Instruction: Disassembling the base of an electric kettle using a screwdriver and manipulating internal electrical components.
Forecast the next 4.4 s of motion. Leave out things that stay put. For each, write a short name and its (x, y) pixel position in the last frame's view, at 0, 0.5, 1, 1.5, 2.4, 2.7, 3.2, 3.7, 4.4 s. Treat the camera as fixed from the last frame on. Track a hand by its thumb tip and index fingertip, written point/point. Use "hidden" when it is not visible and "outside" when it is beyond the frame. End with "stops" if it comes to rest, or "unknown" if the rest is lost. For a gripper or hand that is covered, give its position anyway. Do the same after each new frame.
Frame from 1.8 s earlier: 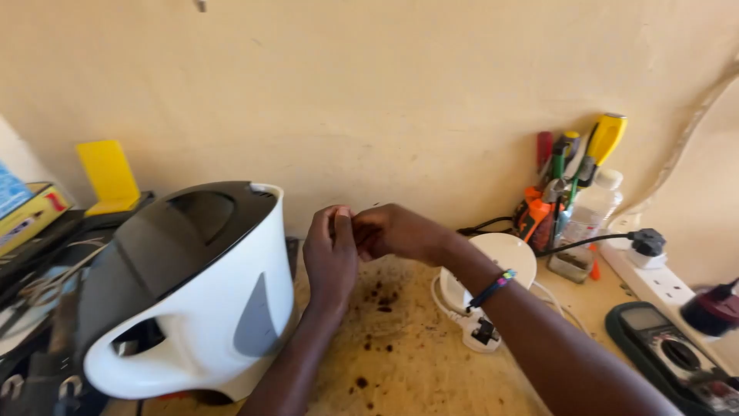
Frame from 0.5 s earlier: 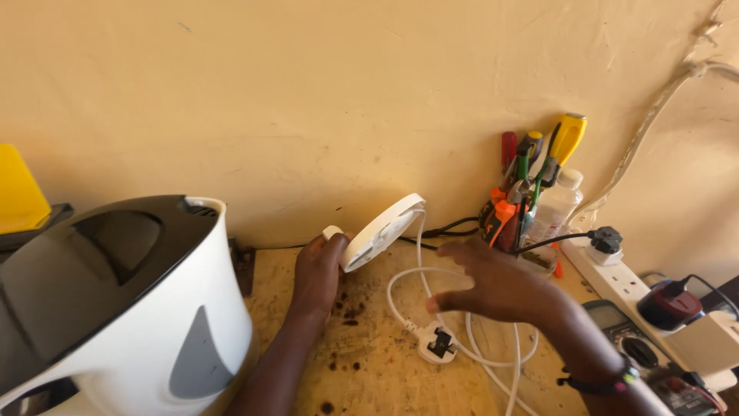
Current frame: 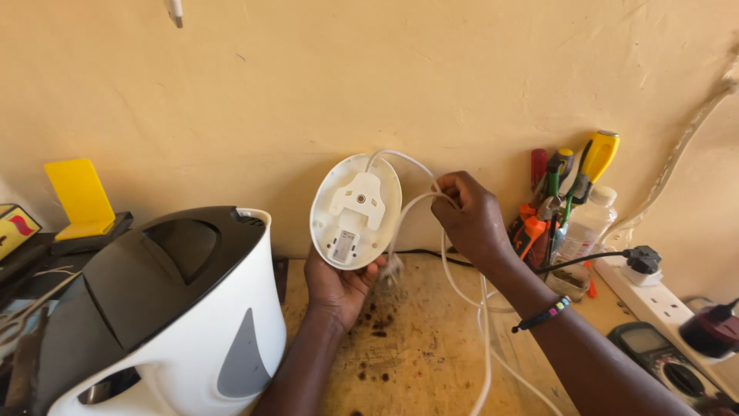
round white kettle base: (356, 213) (375, 220) (375, 221) (372, 221) (373, 222) (369, 221) (366, 217) (376, 220) (377, 235)
white power cord with plug: (476, 298) (444, 303) (450, 318) (457, 340) (462, 347) (456, 345) (439, 282) (448, 307) (448, 307)
left hand: (333, 227)/(361, 236) (337, 236)/(364, 243) (336, 240)/(365, 244) (336, 236)/(364, 239) (335, 232)/(363, 239) (333, 234)/(360, 240) (339, 229)/(366, 235) (347, 233)/(369, 234) (350, 236)/(368, 244)
right hand: (437, 203)/(434, 188) (431, 252)/(434, 226) (445, 259)/(447, 241) (462, 328)/(450, 304) (468, 345)/(432, 343) (426, 320)/(406, 320) (436, 228)/(428, 220) (412, 339)/(387, 293) (422, 214)/(428, 219)

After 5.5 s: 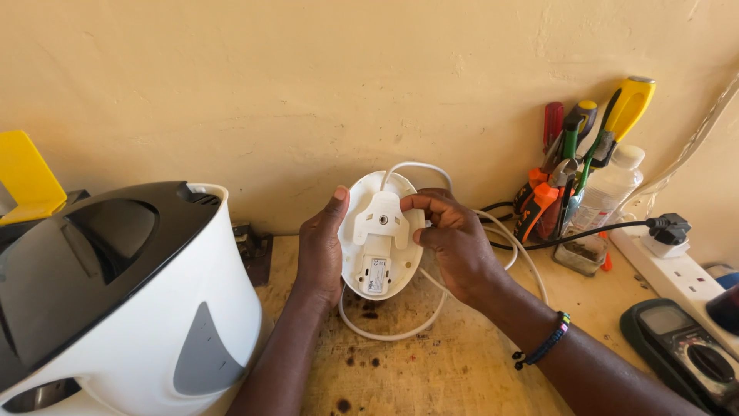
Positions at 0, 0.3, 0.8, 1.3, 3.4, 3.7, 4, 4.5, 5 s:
round white kettle base: (380, 236) (383, 237) (380, 234) (395, 244) (385, 230) (385, 231) (382, 230) (384, 229) (376, 232)
large yellow and black screwdriver: (611, 136) (611, 136) (611, 136) (611, 136) (608, 127) outside (518, 154) (454, 215) (430, 231)
left hand: (350, 189)/(369, 197) (349, 189)/(369, 198) (347, 189)/(367, 198) (375, 209)/(396, 198) (361, 215)/(374, 208) (350, 215)/(370, 221) (341, 209)/(367, 210) (345, 209)/(369, 214) (329, 212)/(337, 231)
right hand: (411, 242)/(394, 205) (414, 244)/(396, 206) (412, 238)/(401, 202) (409, 233)/(402, 225) (594, 114)/(620, 107) outside (565, 120)/(659, 49) (476, 204)/(521, 164) (442, 233)/(467, 195)

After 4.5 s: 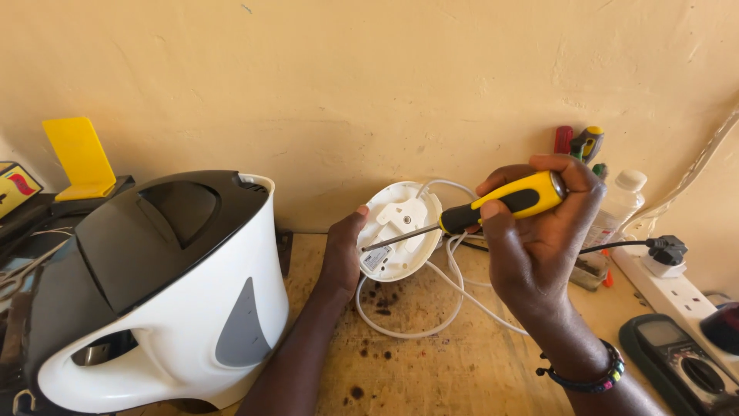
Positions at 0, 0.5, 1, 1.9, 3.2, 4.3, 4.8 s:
round white kettle base: (400, 231) (392, 234) (391, 236) (377, 238) (366, 245) stops
large yellow and black screwdriver: (473, 215) (452, 228) (444, 230) (422, 197) (444, 221) (439, 229) (437, 229)
left hand: (365, 210)/(386, 216) (349, 212)/(356, 230) (346, 219)/(345, 236) (322, 215)/(343, 224) (316, 224)/(344, 224) (314, 225)/(349, 222) (320, 226)/(353, 223)
right hand: (495, 206)/(538, 173) (464, 229)/(489, 196) (466, 219)/(470, 218) (433, 164)/(441, 168) (472, 194)/(463, 167) (465, 219)/(468, 200) (459, 228)/(460, 205)

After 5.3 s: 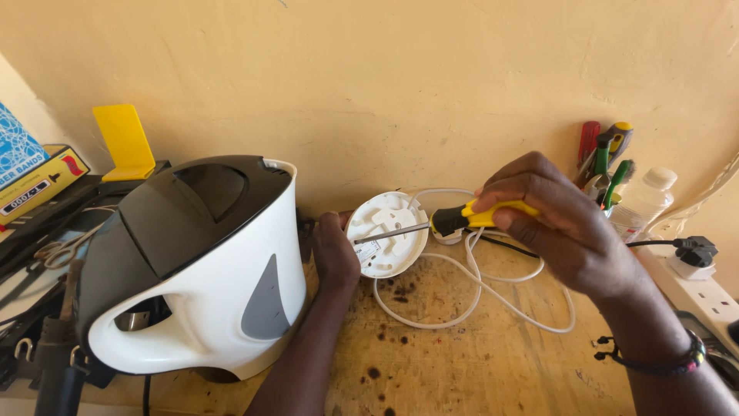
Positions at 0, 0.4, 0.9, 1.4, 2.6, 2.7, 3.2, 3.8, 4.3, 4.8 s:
large yellow and black screwdriver: (458, 218) (460, 218) (462, 212) (464, 208) (452, 204) (453, 204) (454, 199) (460, 198) stops
right hand: (501, 213)/(476, 202) (501, 203)/(477, 169) (499, 192)/(478, 162) (497, 184)/(480, 156) (487, 185)/(464, 153) (484, 206)/(467, 175) (488, 189)/(481, 166) (488, 198)/(481, 155) (478, 181)/(490, 151) (494, 173)/(486, 155)

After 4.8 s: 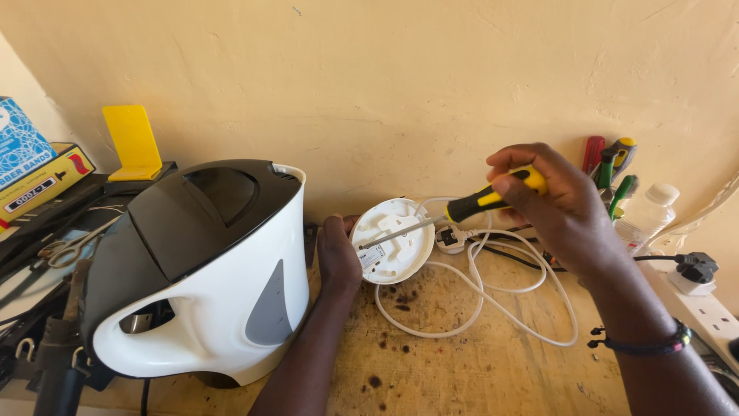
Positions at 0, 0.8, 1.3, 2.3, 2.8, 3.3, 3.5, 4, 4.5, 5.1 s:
large yellow and black screwdriver: (469, 206) (481, 209) (465, 225) (459, 231) (455, 238) (455, 240) (456, 239) (449, 244) (448, 250) (444, 259)
right hand: (500, 183)/(492, 165) (503, 202)/(513, 201) (485, 215)/(492, 221) (482, 225)/(485, 233) (482, 235)/(480, 237) (482, 239)/(483, 239) (482, 240)/(484, 239) (471, 252)/(461, 235) (483, 266)/(455, 261) (478, 264)/(442, 237)

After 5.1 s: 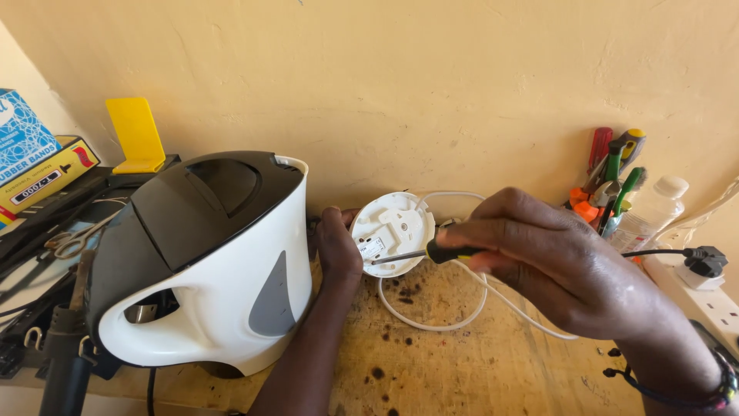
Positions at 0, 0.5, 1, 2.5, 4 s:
large yellow and black screwdriver: (448, 250) (459, 232) (463, 227) (459, 230) (462, 219)
right hand: (482, 255)/(446, 228) (485, 224)/(458, 180) (489, 204)/(480, 165) (476, 251)/(462, 195) (475, 220)/(468, 170)

